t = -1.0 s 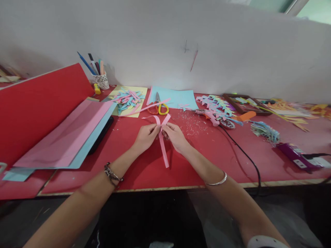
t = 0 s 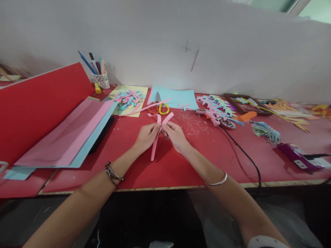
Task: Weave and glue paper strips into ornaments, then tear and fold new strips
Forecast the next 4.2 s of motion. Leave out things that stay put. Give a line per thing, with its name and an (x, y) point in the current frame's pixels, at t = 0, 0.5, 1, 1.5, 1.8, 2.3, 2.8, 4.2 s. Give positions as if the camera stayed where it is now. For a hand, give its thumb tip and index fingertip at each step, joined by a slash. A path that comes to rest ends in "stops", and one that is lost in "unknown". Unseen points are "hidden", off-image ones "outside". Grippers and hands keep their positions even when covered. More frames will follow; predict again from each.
pink paper strip: (158, 126) (157, 124) (158, 120) (156, 118) (158, 118) (158, 116) (158, 116) (156, 115)
pink paper strip: (161, 126) (163, 123) (166, 120) (171, 120) (168, 117) (170, 116) (167, 110) (171, 117)

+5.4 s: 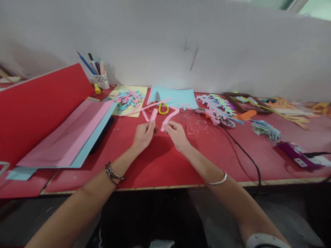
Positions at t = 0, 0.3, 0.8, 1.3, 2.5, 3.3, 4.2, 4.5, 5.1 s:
pink paper strip: (155, 113) (155, 119) (149, 146) (156, 132) (158, 140) (153, 108) stops
pink paper strip: (171, 116) (170, 115) (158, 133) (167, 131) (159, 111) (169, 103) (166, 102) stops
light blue paper sheet: (95, 136) (95, 136) (95, 136) (95, 136) (51, 79) (135, 141) (147, 144) (146, 144) (145, 147)
left hand: (155, 121)/(156, 134) (153, 128)/(152, 142) (138, 167)/(134, 179) (124, 166)/(132, 170) outside/(5, 91) (123, 172)/(127, 180) (119, 171)/(112, 183) (123, 171)/(115, 180) (115, 173)/(108, 181)
right hand: (164, 127)/(168, 133) (163, 127)/(166, 133) (161, 149)/(150, 132) (158, 108)/(150, 110) (157, 129)/(154, 130) (175, 112)/(169, 103) (139, 167)/(143, 170) (138, 170)/(145, 168) (183, 153)/(183, 154)

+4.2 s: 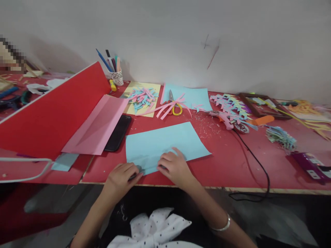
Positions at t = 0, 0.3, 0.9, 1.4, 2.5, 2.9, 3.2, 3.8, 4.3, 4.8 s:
light blue paper sheet: (163, 146) (162, 146) (161, 148) (163, 149) (190, 172) (207, 165) (192, 182) (189, 181) stops
left hand: (142, 171)/(135, 179) (145, 171)/(137, 176) (138, 172)/(131, 177) (134, 175)/(128, 178) (187, 196)/(180, 173) (168, 159)/(169, 150) (162, 157)/(163, 149) (166, 151)/(160, 138) (169, 150)/(160, 135) (169, 151)/(162, 137)
right hand: (156, 166)/(159, 169) (155, 169)/(161, 167) (195, 156)/(195, 157) (209, 153)/(204, 147) (194, 140)/(188, 128) (189, 143)/(185, 146) (178, 145)/(177, 147) (162, 136)/(163, 137) (163, 134)/(165, 137) (164, 135)/(169, 138)

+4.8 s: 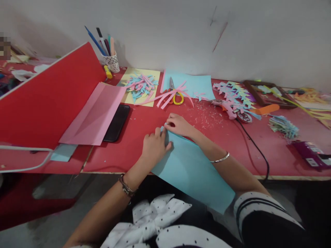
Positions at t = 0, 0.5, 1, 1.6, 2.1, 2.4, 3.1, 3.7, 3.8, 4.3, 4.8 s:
light blue paper sheet: (190, 170) (191, 171) (191, 170) (190, 169) (190, 169) (189, 169) (189, 169) (190, 169) (189, 169) (187, 169) (180, 169)
left hand: (170, 141)/(163, 128) (169, 141)/(167, 129) (170, 142)/(168, 131) (169, 142)/(167, 130) (169, 141)/(167, 130) (169, 142)/(170, 132) (169, 142)/(170, 132) (170, 142)/(170, 132) (170, 142)/(170, 133) (168, 141)/(168, 132) (177, 152)/(175, 137)
right hand: (165, 126)/(170, 129) (167, 126)/(173, 129) (171, 127)/(175, 133) (172, 127)/(177, 133) (176, 131)/(182, 135) (176, 132)/(180, 136) (178, 133)/(183, 138) (182, 136)/(188, 139) (182, 136)/(187, 139) (183, 134)/(186, 139) (178, 135)/(183, 140)

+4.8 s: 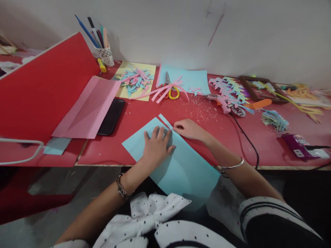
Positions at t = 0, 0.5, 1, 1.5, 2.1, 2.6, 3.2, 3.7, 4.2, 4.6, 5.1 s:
light blue paper sheet: (174, 161) (173, 159) (173, 160) (171, 160) (170, 160) (169, 159) (169, 159) (168, 158) (164, 158) stops
light blue paper strip: (167, 122) (172, 122) (176, 124) (176, 121) (176, 122) (172, 123) (175, 122) (177, 122) (179, 124) (180, 123) (184, 120)
right hand: (173, 129)/(178, 134) (174, 131)/(179, 135) (176, 132)/(180, 135) (179, 134)/(182, 138) (181, 133)/(184, 139) (179, 134)/(184, 140) (183, 136)/(189, 142) (184, 138)/(189, 145) (183, 142)/(188, 146) (184, 140)/(187, 147) (186, 138)/(189, 144)

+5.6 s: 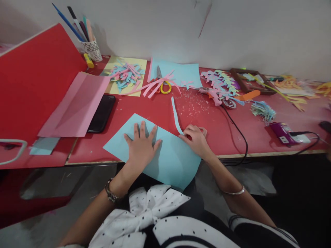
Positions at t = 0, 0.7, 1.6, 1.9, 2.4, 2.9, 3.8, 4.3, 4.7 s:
light blue paper sheet: (156, 152) (151, 152) (147, 152) (146, 152) (143, 154) (143, 156) (143, 155) (145, 155) (140, 137)
light blue paper strip: (176, 117) (180, 118) (174, 119) (177, 117) (180, 116) (193, 93) hidden hidden hidden
right hand: (180, 133)/(185, 141) (182, 135)/(187, 144) (185, 137)/(187, 143) (189, 134)/(192, 140) (198, 128)/(198, 131) (202, 64)/(203, 65) (163, 87)/(159, 86) (164, 137)/(150, 136) (165, 148)/(164, 132)

